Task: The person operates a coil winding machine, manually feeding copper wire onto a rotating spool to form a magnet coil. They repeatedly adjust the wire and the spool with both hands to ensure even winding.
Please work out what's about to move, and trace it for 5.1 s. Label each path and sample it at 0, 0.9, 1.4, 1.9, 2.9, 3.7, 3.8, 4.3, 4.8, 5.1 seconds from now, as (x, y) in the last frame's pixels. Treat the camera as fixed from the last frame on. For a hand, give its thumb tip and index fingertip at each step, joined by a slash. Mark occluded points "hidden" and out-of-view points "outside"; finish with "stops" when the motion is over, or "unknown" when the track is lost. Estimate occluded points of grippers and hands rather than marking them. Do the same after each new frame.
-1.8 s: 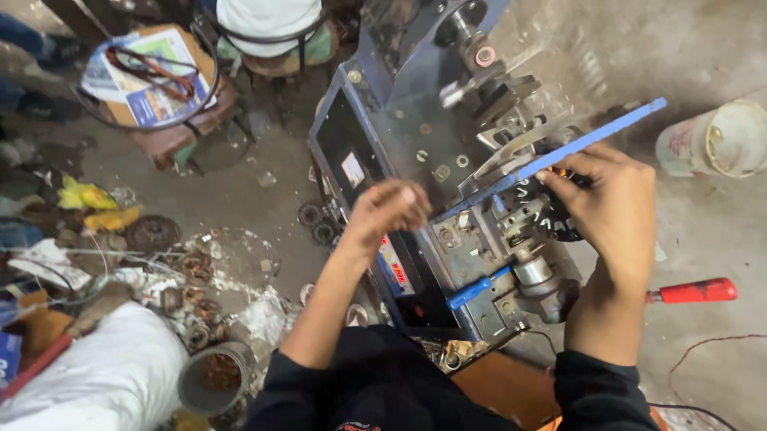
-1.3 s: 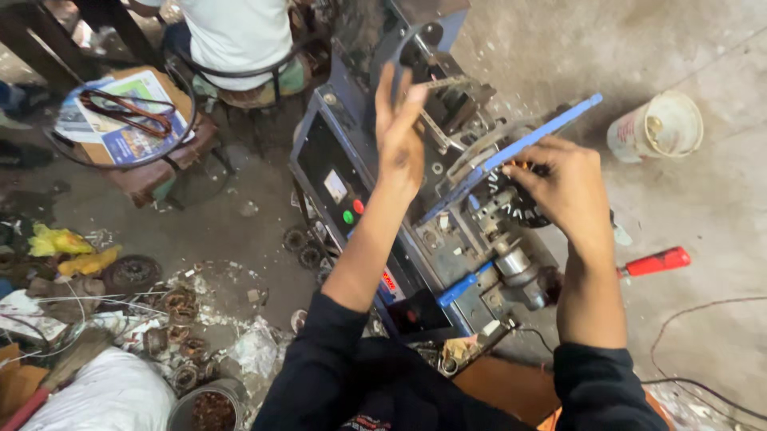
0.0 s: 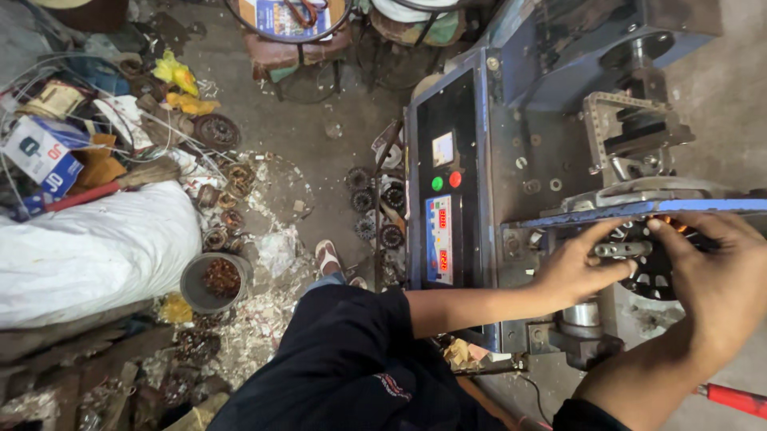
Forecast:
black stator with copper coils and steel shaft: (657, 255) (630, 291) (634, 290) (641, 289) (632, 280) (655, 276) (654, 273) (660, 268) (662, 262) (667, 263)
left hand: (634, 268)/(625, 220) (593, 299)/(607, 256) (596, 297)/(618, 255) (596, 294)/(627, 252) (582, 283)/(599, 225) (631, 239)/(651, 232) (630, 238)/(648, 232) (628, 234)/(647, 231) (609, 233)/(646, 228) (628, 230)/(649, 231)
right hand: (659, 227)/(674, 215) (614, 285)/(696, 301) (622, 285)/(673, 278) (626, 279)/(701, 283) (638, 273)/(659, 262) (658, 254)/(678, 237) (659, 252)/(677, 234) (658, 242)/(676, 226) (664, 239)/(683, 230) (665, 238)/(682, 234)

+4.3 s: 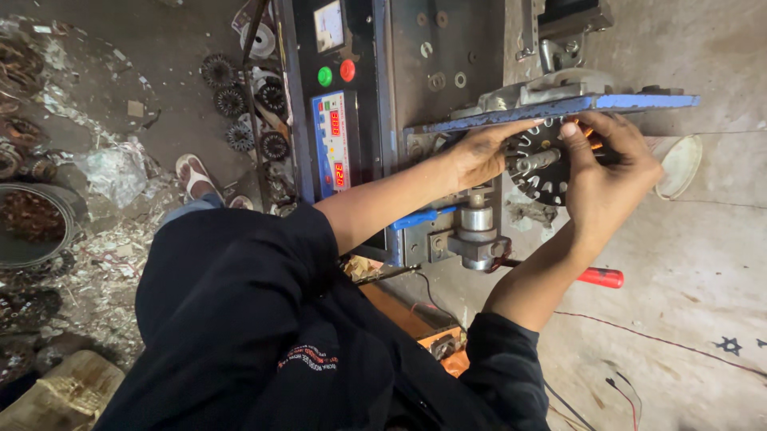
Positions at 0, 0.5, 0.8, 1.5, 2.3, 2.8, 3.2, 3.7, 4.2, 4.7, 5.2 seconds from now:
left hand: (529, 126)/(544, 123) (513, 126)/(542, 120) (526, 123)/(542, 123) (447, 167)/(449, 162) (324, 78)/(322, 70) (508, 134)/(516, 128) (545, 131)/(557, 118) (546, 133)/(560, 127) (539, 135)/(550, 127) (532, 129)/(545, 122) (543, 127)/(558, 120)

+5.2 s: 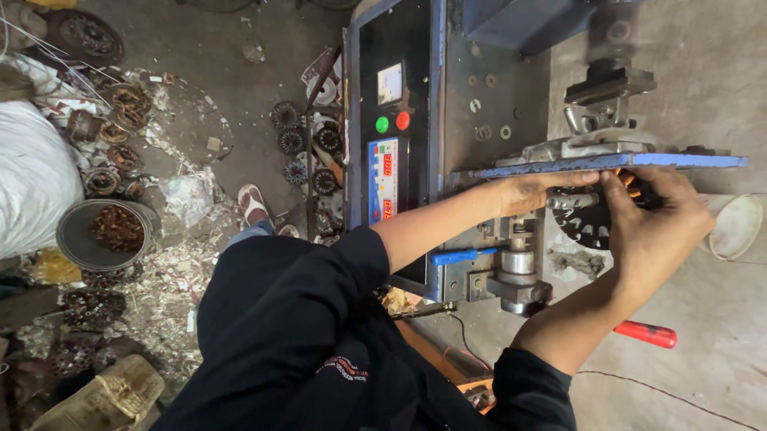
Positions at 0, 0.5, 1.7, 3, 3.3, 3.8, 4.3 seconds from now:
black stator with copper coils and steel shaft: (602, 202) (602, 204) (597, 198) (596, 208) (599, 209) (618, 215) (664, 250)
left hand: (586, 182)/(601, 176) (587, 183)/(602, 174) (589, 171)/(603, 168) (574, 185)/(587, 176) (579, 182)/(591, 172) (603, 199)/(618, 196) (655, 205)/(651, 185)
right hand: (611, 184)/(634, 173) (612, 189)/(633, 175) (608, 178)/(632, 169) (606, 187)/(629, 174) (608, 188)/(629, 178) (621, 188)/(640, 168) (675, 220)/(682, 222)

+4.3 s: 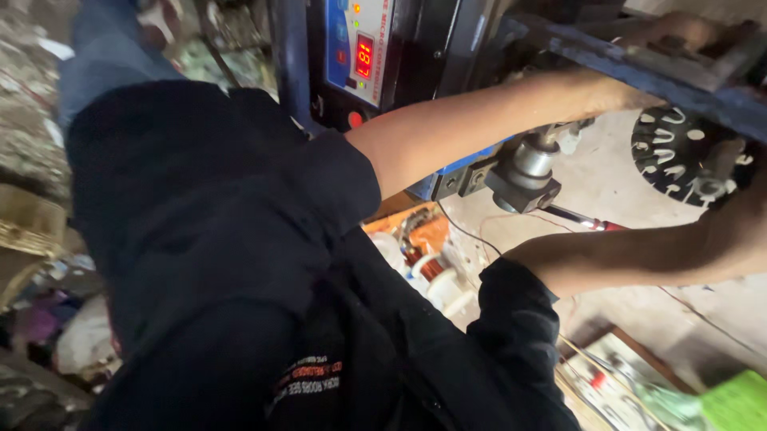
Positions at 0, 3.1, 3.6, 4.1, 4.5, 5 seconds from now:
black stator with copper coils and steel shaft: (695, 153) hidden hidden (585, 101) (623, 88) (647, 100)

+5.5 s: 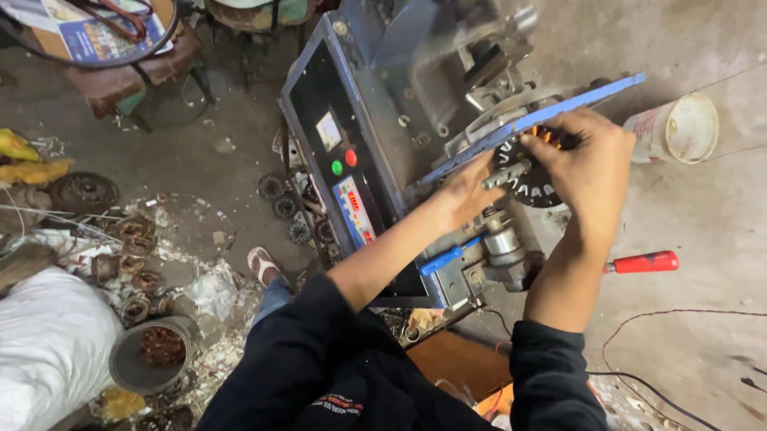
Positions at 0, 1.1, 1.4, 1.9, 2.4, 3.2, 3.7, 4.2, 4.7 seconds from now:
black stator with copper coils and steel shaft: (538, 166) (537, 164) (528, 165) (524, 167) (534, 178) (530, 190) (546, 210) (550, 181) (549, 173)
left hand: (476, 166)/(509, 146) outside/(447, 22) (420, 164)/(428, 165) (513, 195)/(491, 147) (519, 205)/(511, 161) (498, 210)/(504, 169) (529, 222)/(547, 173) (519, 158)/(533, 148) (509, 157)/(531, 149)
right hand: (529, 140)/(540, 114) (519, 141)/(529, 118) (518, 143)/(528, 122) (520, 145)/(529, 124) (529, 170)/(558, 139) (518, 176)/(528, 169) (553, 205)/(566, 199) (550, 160)/(561, 151) (546, 147)/(554, 134)

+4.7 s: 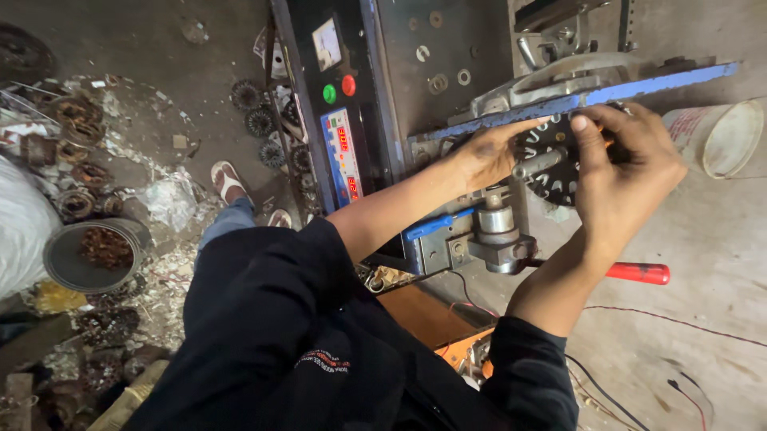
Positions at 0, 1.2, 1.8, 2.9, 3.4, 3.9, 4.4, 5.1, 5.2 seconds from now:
black stator with copper coils and steel shaft: (568, 156) (571, 145) (566, 143) (566, 144) (567, 146) (562, 144) stops
left hand: (526, 127)/(551, 122) (509, 130)/(555, 113) (343, 145)/(322, 116) (526, 128)/(542, 116) (547, 121)/(562, 102) (501, 126)/(538, 108) (477, 135)/(526, 103) stops
right hand: (579, 127)/(595, 115) (577, 119)/(599, 106) (577, 112)/(574, 106) (574, 117)/(593, 96) (575, 120)/(594, 99) (571, 120)/(588, 101) stops

